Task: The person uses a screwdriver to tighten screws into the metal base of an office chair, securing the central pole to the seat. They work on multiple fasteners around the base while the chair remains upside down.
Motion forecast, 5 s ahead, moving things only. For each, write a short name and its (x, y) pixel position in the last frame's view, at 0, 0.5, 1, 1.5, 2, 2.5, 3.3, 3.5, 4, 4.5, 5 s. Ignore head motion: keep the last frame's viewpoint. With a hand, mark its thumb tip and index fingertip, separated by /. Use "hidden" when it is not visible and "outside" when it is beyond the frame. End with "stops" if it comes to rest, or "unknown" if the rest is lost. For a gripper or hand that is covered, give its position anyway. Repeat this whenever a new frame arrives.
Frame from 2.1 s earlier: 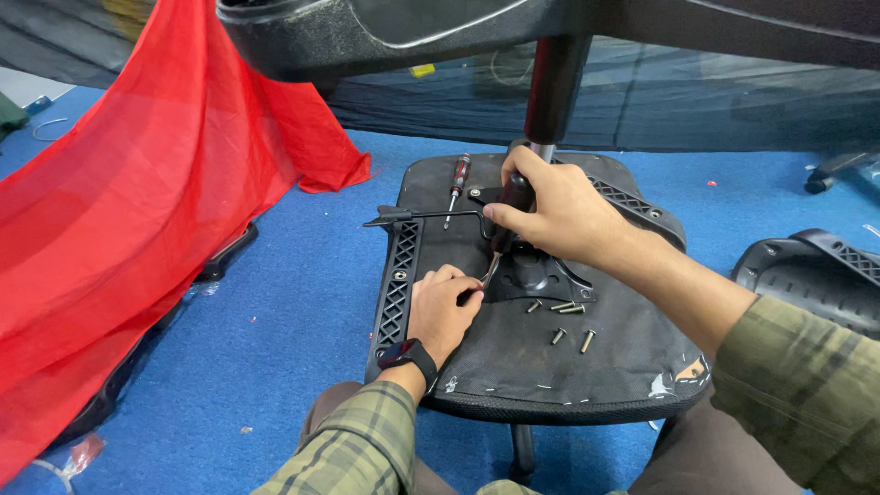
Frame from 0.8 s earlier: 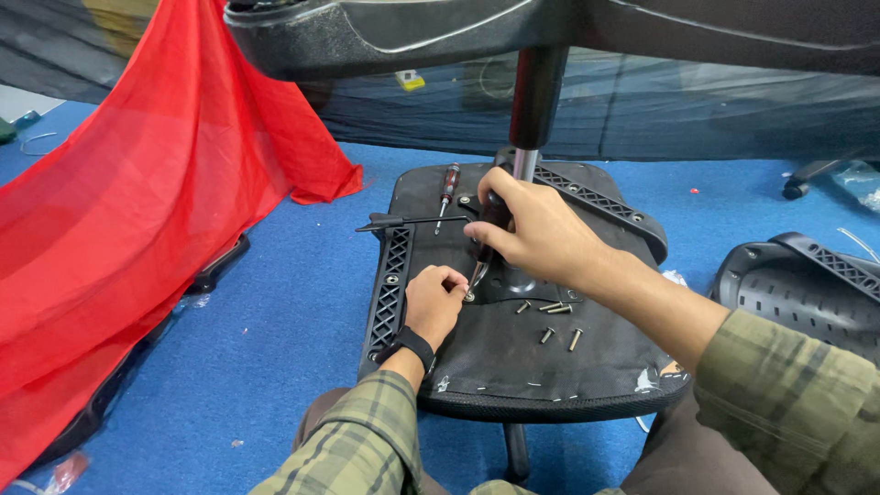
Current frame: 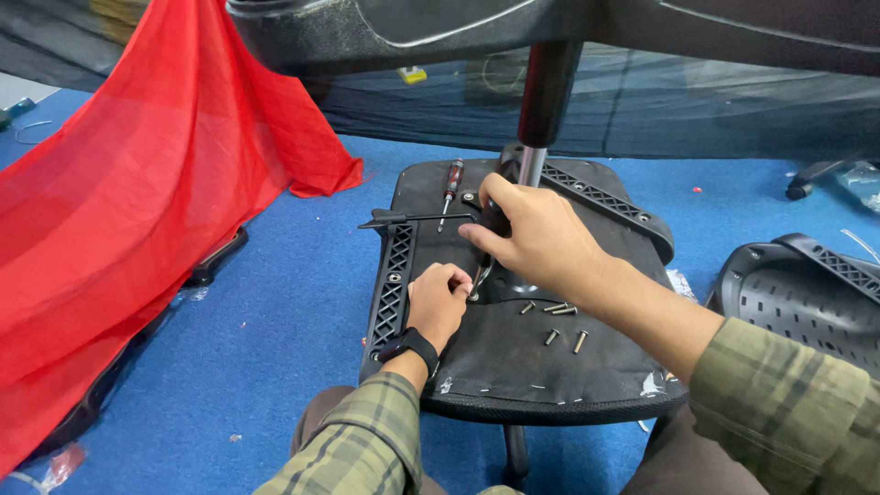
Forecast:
black-handled screwdriver: (490, 247) (480, 243) (468, 237) (468, 237) (479, 241) (466, 247) (468, 248) (468, 251) (467, 246) (472, 245) (477, 242)
right hand: (464, 234)/(489, 206) (468, 234)/(476, 208) (466, 231)/(470, 206) (461, 236)/(457, 212) (458, 225)/(473, 195) (451, 238)/(458, 210) (453, 231)/(465, 201) (439, 231)/(467, 200) (458, 231)/(459, 204) (452, 228)/(473, 199) (481, 239)/(468, 208)

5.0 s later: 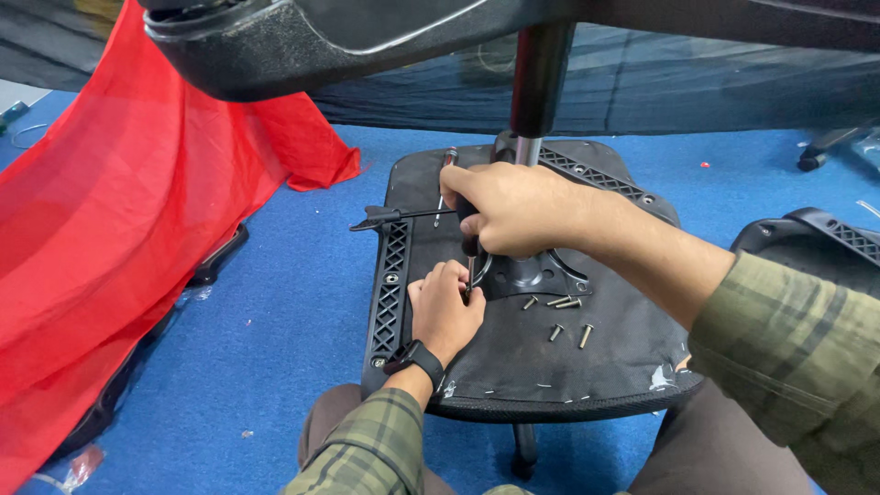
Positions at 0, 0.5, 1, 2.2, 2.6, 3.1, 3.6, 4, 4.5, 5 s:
left hand: (477, 292)/(467, 282) (472, 295)/(465, 285) (475, 291)/(466, 285) (474, 294)/(468, 280) (474, 293)/(466, 279) (476, 294)/(468, 281) (474, 294)/(467, 282) (464, 288)/(469, 282) stops
right hand: (474, 235)/(460, 204) (452, 230)/(456, 199) (452, 231)/(448, 199) (447, 214)/(459, 174) (464, 205)/(462, 178) (457, 218)/(454, 189) (458, 204)/(467, 175) (467, 206)/(457, 182) (453, 208)/(486, 179) (479, 222)/(464, 192)

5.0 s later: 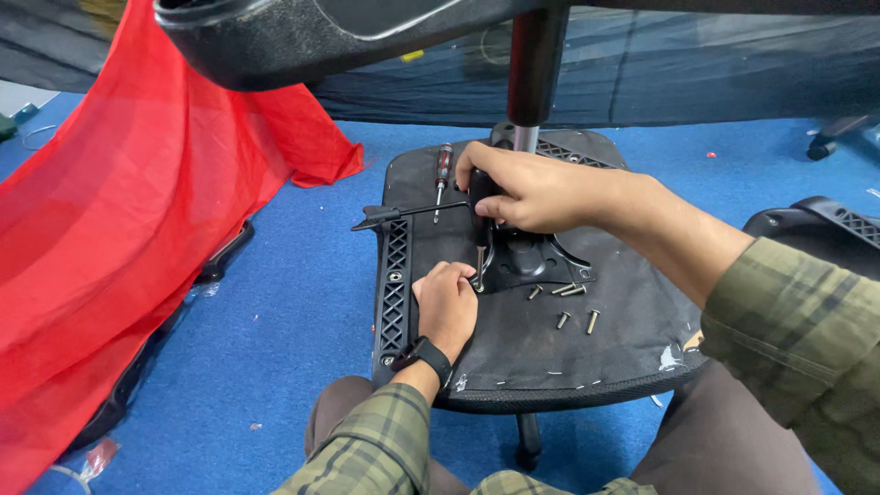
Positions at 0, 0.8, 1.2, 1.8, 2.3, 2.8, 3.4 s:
black-handled screwdriver: (480, 226) (478, 229) (477, 231) (465, 236) (469, 232) stops
right hand: (479, 215)/(464, 185) (478, 217)/(457, 182) (469, 224)/(485, 195) (455, 232)/(448, 202) (443, 213)/(455, 172) (442, 222)/(448, 179) (469, 218)/(464, 185)

